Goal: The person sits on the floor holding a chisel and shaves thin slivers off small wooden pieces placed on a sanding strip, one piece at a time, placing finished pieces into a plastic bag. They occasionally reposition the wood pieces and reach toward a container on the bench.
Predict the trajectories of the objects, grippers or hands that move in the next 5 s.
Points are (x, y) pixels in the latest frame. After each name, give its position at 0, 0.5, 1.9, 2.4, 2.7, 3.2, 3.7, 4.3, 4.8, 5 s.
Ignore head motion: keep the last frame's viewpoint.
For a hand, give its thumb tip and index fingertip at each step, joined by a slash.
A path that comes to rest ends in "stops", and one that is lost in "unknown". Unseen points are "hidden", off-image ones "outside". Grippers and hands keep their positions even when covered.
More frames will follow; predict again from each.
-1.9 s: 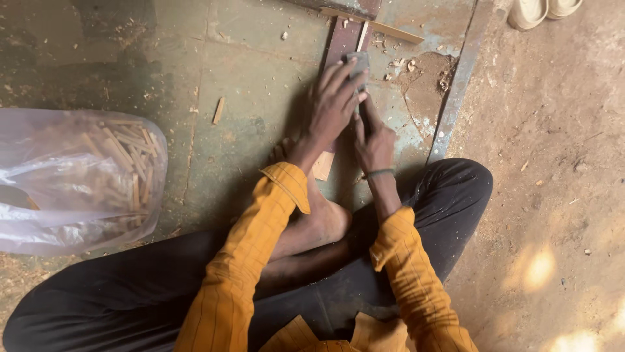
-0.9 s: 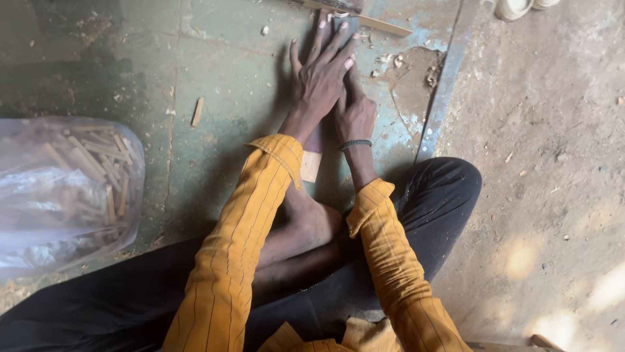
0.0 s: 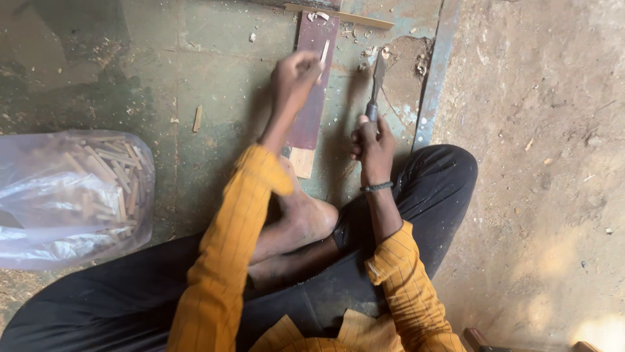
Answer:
wide-blade chisel with dark handle: (373, 101) (366, 93) (378, 92) (382, 87) (380, 80) (378, 79) (376, 88) (375, 105) (370, 111) (372, 111)
small thin wooden stick: (324, 54) (204, 80) (199, 114) stops
small thin wooden stick: hidden hidden hidden hidden (27, 179) outside (132, 149) (325, 32) (315, 34) (300, 11)
left hand: (323, 63)/(321, 54) (210, 82)/(204, 67) (60, 152)/(63, 146) (27, 132)/(36, 140) (30, 154)/(15, 149) outside (160, 137)/(145, 119) (317, 37)/(314, 32) (304, 50)/(301, 52) (301, 34)/(299, 40)
right hand: (365, 119)/(363, 115) (358, 105)/(351, 100) (372, 88)/(361, 92) (376, 80)/(365, 84) (373, 76)/(363, 80) (373, 70)/(361, 78) (371, 94)/(362, 95) (372, 121)/(357, 116) (367, 127)/(353, 121) (368, 127)/(355, 120)

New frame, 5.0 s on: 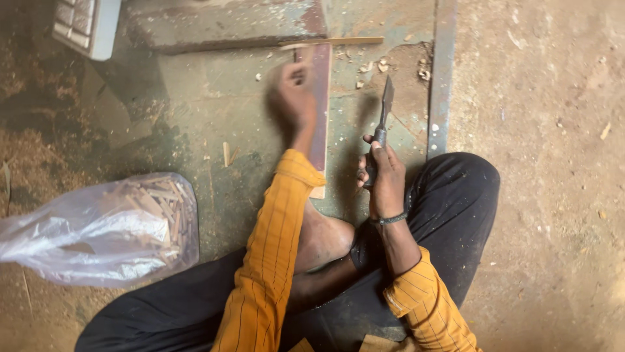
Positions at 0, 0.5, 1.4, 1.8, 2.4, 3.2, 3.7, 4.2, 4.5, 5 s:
wide-blade chisel with dark handle: (381, 127) (382, 128) (360, 116) (336, 110) (339, 110) (340, 112) (342, 101) (338, 83) (375, 100) (376, 105)
small thin wooden stick: (294, 47) (309, 58) (315, 56) stops
left hand: (305, 64)/(304, 70) (314, 72)/(310, 58) (322, 70)/(314, 50) (333, 98)/(329, 81) (338, 102)/(335, 82) (338, 105)/(334, 82) (341, 93)/(338, 69) (336, 73)/(332, 47) (319, 82)/(313, 66) (329, 76)/(323, 64)
right hand: (377, 145)/(365, 138) (386, 146)/(367, 139) (357, 144)/(372, 114) (341, 128)/(341, 100) (347, 128)/(346, 100) (346, 134)/(346, 104) (345, 123)/(344, 92) (344, 108)/(344, 79) (374, 122)/(373, 111) (367, 139)/(384, 108)

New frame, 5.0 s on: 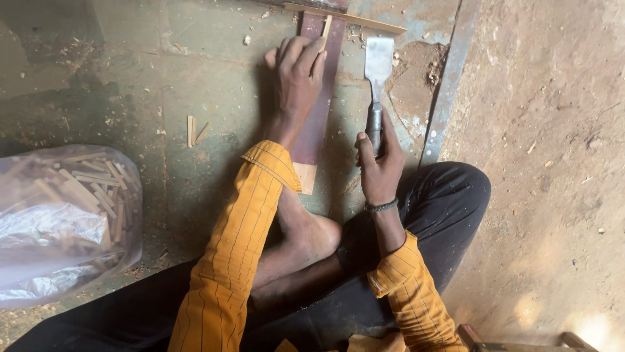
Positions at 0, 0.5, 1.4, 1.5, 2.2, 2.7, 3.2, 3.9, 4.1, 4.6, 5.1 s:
wide-blade chisel with dark handle: (376, 100) (346, 98) (333, 90) (339, 71) (331, 93) (336, 63) (389, 99) (412, 109) (398, 102) (393, 113) (389, 112)
small thin wooden stick: (325, 31) (330, 30) (330, 30) (330, 30) (330, 30) (330, 30) (330, 30) (362, 110) (351, 141) (343, 139) (342, 145)
left hand: (324, 54)/(322, 39) (314, 53)/(312, 38) (336, 77)/(333, 52) (341, 60)/(338, 36) (332, 81)/(331, 55) (342, 44)/(344, 15) (331, 47)/(328, 30) (358, 116)/(353, 109) (350, 145)/(347, 130) (341, 151)/(338, 132) (341, 148)/(339, 138)
right hand: (361, 134)/(383, 104) (342, 127)/(352, 96) (332, 115)/(342, 85) (333, 98)/(342, 66) (330, 121)/(337, 89) (332, 91)/(342, 58) (394, 124)/(375, 108) (368, 121)/(391, 118) (357, 119)/(374, 115) (369, 134)/(371, 124) (358, 133)/(365, 128)

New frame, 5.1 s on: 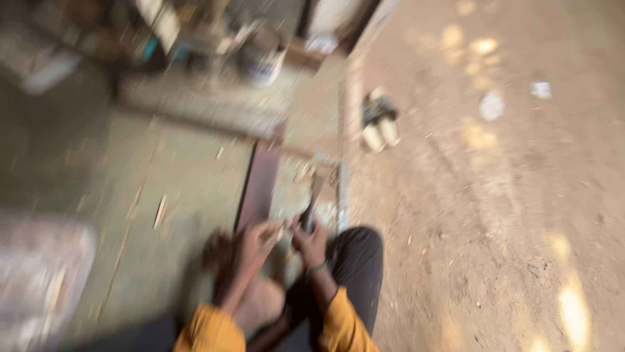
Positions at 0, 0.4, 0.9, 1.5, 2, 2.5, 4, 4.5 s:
wide-blade chisel with dark handle: (311, 207) (305, 206) (302, 203) (303, 212) (309, 223) (294, 218) (273, 187) (277, 193)
small thin wooden stick: (280, 230) (281, 222) (272, 229) (257, 184) (267, 153) (269, 156) hidden (271, 158)
left hand: (280, 233)/(278, 227) (274, 232)/(274, 223) (276, 229)/(280, 217) (249, 195)/(246, 179) (261, 158)/(261, 154) (269, 160)/(266, 157) (270, 199)/(274, 173) (270, 204)/(276, 180)
right hand: (291, 222)/(296, 220) (285, 220)/(291, 214) (274, 216)/(286, 212) (288, 214)/(286, 215) (298, 227)/(293, 226) (285, 234)/(288, 225) (272, 199)/(280, 179) (276, 206)/(284, 186)

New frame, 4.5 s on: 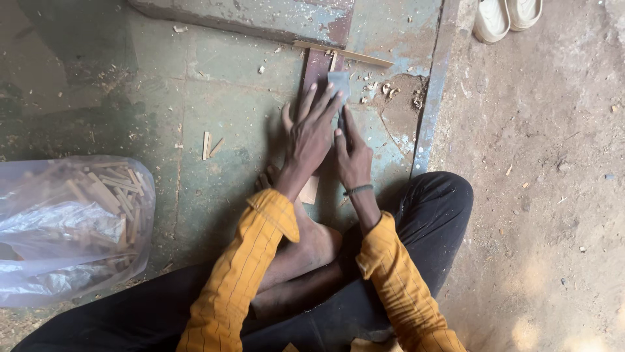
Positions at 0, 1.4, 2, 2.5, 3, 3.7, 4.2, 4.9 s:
wide-blade chisel with dark handle: (340, 112) (335, 114) (335, 96) (338, 99) (323, 118) (329, 95) (331, 92) (387, 121)
small thin wooden stick: (333, 63) (333, 63) (333, 63) (333, 63) (333, 63) hidden hidden (345, 102)
left hand: (331, 125)/(339, 94) (326, 126)/(335, 91) (330, 108)/(339, 69) (315, 100)/(338, 72) (320, 128)/(329, 88) (327, 98)/(339, 60) (304, 82)/(314, 62) (340, 106)/(344, 104)
right hand: (338, 130)/(349, 104) (333, 131)/(345, 108) (332, 107)/(345, 82) (332, 106)/(349, 81) (321, 134)/(332, 108) (328, 107)/(339, 80) (324, 100)/(339, 78) (360, 139)/(366, 135)

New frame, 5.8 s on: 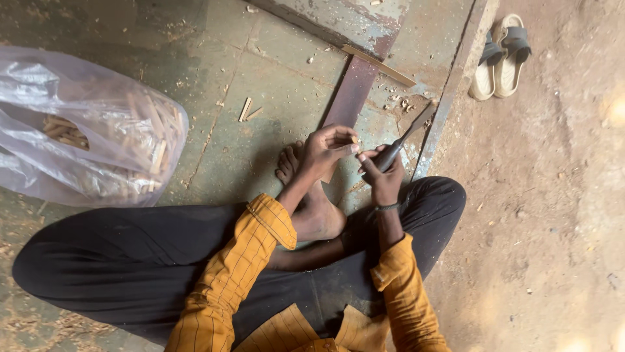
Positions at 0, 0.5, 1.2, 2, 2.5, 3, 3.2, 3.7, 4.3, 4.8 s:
wide-blade chisel with dark handle: (399, 143) (372, 143) (397, 170) (383, 170) (378, 169) (376, 164) (375, 163) (373, 161) (400, 151) (420, 139)
small thin wooden stick: (353, 142) (341, 135) (326, 126) hidden hidden (243, 98) stops
small thin wooden stick: hidden hidden hidden hidden hidden hidden hidden hidden (182, 110) (346, 68)
left hand: (357, 148)/(356, 134) (361, 139)/(354, 117) (328, 134)/(325, 126) (252, 75)/(237, 59) (250, 95)/(239, 73) (51, 113)/(48, 111) (74, 117)/(69, 109) (34, 75)/(4, 57) (182, 110)/(177, 102) (350, 68)/(348, 66)
right hand: (363, 156)/(376, 149) (352, 166)/(360, 163) (368, 185)/(376, 178) (358, 185)/(365, 180) (355, 183)/(363, 180) (355, 178)/(359, 173) (354, 178)/(359, 172) (253, 222)/(249, 217) (387, 156)/(384, 154) (413, 148)/(399, 145)

